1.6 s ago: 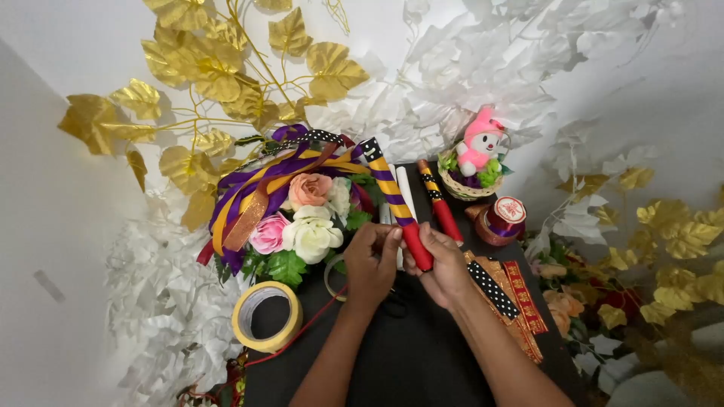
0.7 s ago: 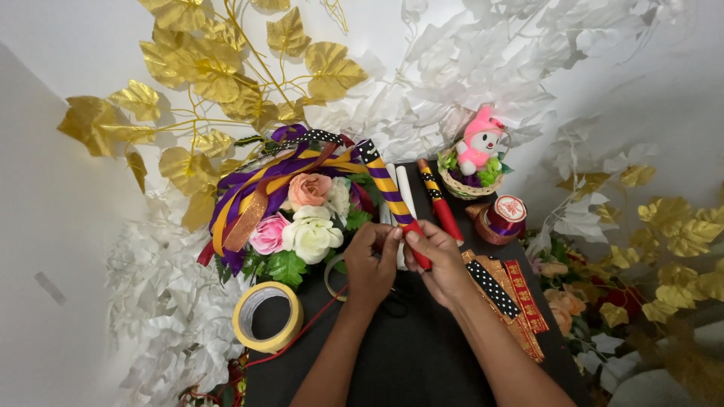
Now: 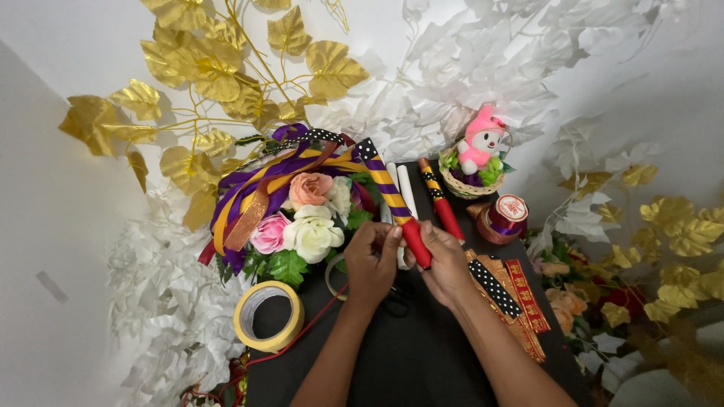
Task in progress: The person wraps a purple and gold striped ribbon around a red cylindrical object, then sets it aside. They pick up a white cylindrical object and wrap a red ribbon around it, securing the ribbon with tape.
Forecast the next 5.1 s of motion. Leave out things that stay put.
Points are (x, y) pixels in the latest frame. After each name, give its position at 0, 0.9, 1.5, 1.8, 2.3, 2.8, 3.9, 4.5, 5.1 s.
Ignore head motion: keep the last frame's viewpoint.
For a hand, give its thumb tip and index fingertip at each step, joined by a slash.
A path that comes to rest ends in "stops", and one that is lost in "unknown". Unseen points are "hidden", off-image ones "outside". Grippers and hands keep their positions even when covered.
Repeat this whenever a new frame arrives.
right hand: (427, 223)/(406, 225) (422, 222)/(404, 235) (406, 237)/(407, 226) (411, 229)/(404, 224) (423, 223)/(405, 230) (408, 238)/(408, 228) (411, 231)/(407, 226) (422, 223)/(407, 229) (412, 228)/(402, 224)

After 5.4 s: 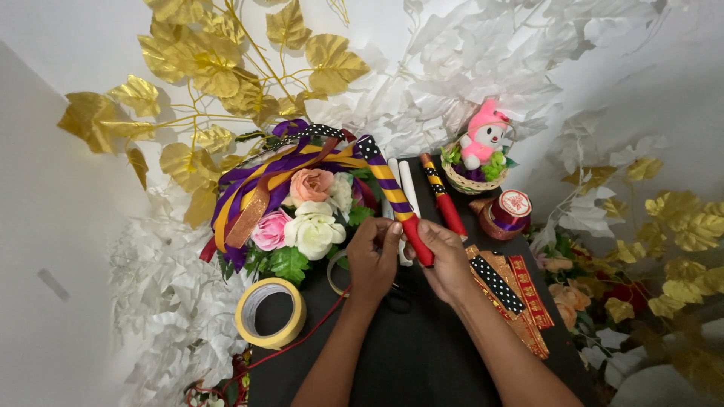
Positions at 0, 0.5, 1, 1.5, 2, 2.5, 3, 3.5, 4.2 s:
right hand: (420, 221)/(404, 223) (421, 220)/(414, 205) (426, 221)/(410, 212) (413, 228)/(410, 219) (422, 225)/(408, 225) (411, 231)/(409, 221) (419, 226)/(406, 219) (411, 231)/(411, 215) (422, 222)/(409, 224)

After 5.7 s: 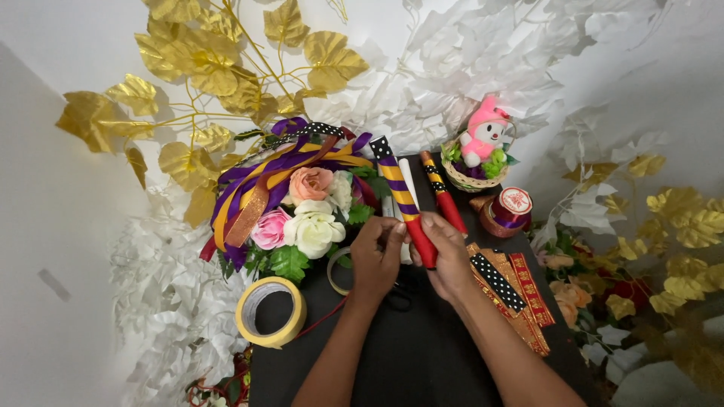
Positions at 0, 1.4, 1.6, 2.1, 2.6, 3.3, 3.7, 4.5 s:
right hand: (425, 219)/(410, 215) (423, 219)/(410, 216) (422, 222)/(410, 220) (412, 227)/(407, 220) (426, 218)/(409, 212) (415, 221)/(411, 219) (412, 226)/(409, 222) (409, 228)/(410, 222)

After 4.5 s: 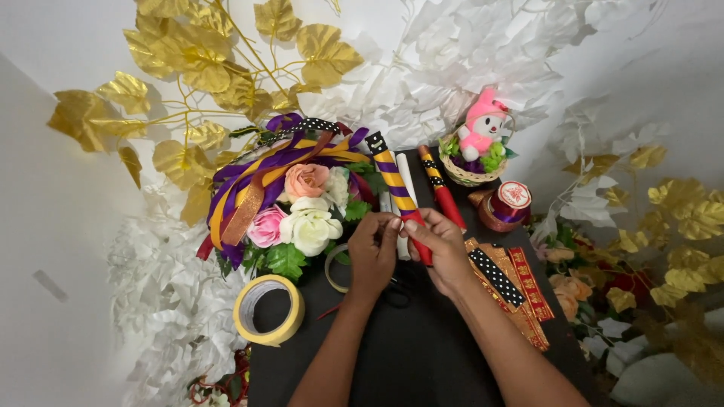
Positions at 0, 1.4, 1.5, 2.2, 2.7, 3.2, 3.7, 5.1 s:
thin red ribbon: (335, 309) (336, 314) (337, 314) (403, 217) (404, 218) (404, 217) (407, 220) (402, 216)
right hand: (407, 223)/(408, 218) (425, 208)/(406, 216) (425, 208)/(407, 215) (416, 216)/(403, 217) (420, 211)/(408, 218) (417, 215)/(405, 211) (412, 218)/(411, 221) (418, 212)/(406, 215)

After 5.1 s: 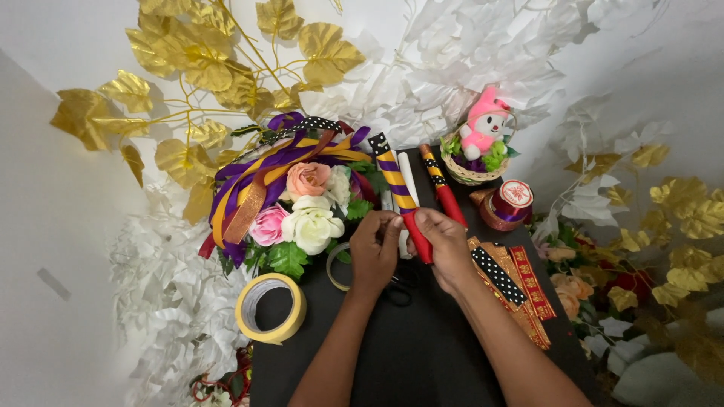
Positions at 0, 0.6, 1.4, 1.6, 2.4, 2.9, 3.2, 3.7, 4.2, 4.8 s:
red tube with purple and gold stripes and polka-dot tip: (403, 198) (407, 200) (407, 201) (406, 200) (425, 194) (433, 190) (426, 194) (411, 206) (419, 213) (411, 216)
thin red ribbon: (404, 215) (409, 217) (407, 217) (406, 217) (405, 210) (412, 228) (416, 214) (411, 225) (416, 234) (415, 232)
left hand: (395, 214)/(401, 220) (403, 216)/(406, 224) (399, 217)/(402, 222) (399, 216)/(402, 221) (387, 210)/(390, 211) (390, 222)/(394, 221) (413, 222)/(417, 224) (401, 215)/(422, 221) (401, 217)/(423, 249) (396, 218)/(415, 255)
right hand: (420, 211)/(407, 213) (413, 215)/(410, 217) (406, 220)/(408, 216) (410, 218)/(407, 214) (430, 206)/(423, 208) (439, 202)/(432, 205) (434, 207)/(427, 206) (418, 219)/(408, 215) (414, 232)/(404, 207) (408, 230)/(405, 236)

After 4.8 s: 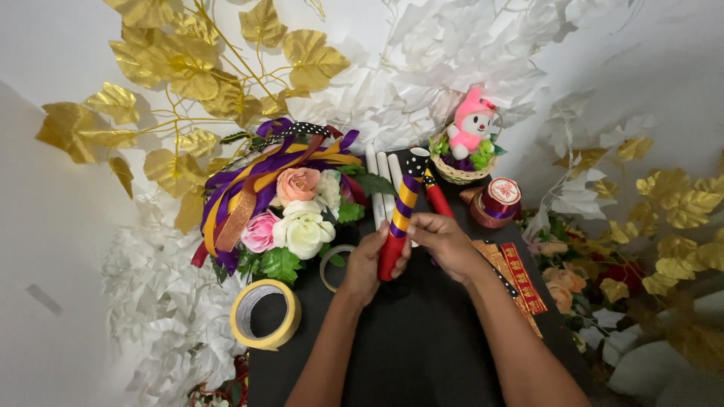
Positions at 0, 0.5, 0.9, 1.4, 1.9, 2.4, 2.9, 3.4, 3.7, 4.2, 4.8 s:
red tube with purple and gold stripes and polka-dot tip: (402, 216) (390, 212) (380, 205) (383, 202) (388, 203) (393, 203) (393, 205) (390, 205) (388, 204) (394, 205) (397, 205)
thin red ribbon: (406, 232) (405, 220) (398, 217) (396, 216) (397, 219) (398, 219) (398, 220) (397, 216) (400, 215) (397, 221) (396, 221)
left hand: (386, 219)/(407, 255) (375, 215)/(400, 249) (364, 211)/(393, 241) (374, 209)/(395, 227) (380, 216)/(396, 221) (385, 219)/(396, 215) (380, 217)/(395, 213) (379, 219)/(394, 217) (376, 217)/(393, 218) (387, 219)/(388, 209) (396, 221)/(390, 209)
right hand: (399, 230)/(396, 237) (417, 212)/(412, 220) (416, 212)/(412, 224) (407, 220)/(408, 228) (402, 225)/(403, 229) (402, 223)/(402, 224) (402, 225)/(401, 223) (404, 223)/(401, 215) (409, 217)/(409, 206) (402, 224)/(399, 218) (404, 223)/(401, 218)

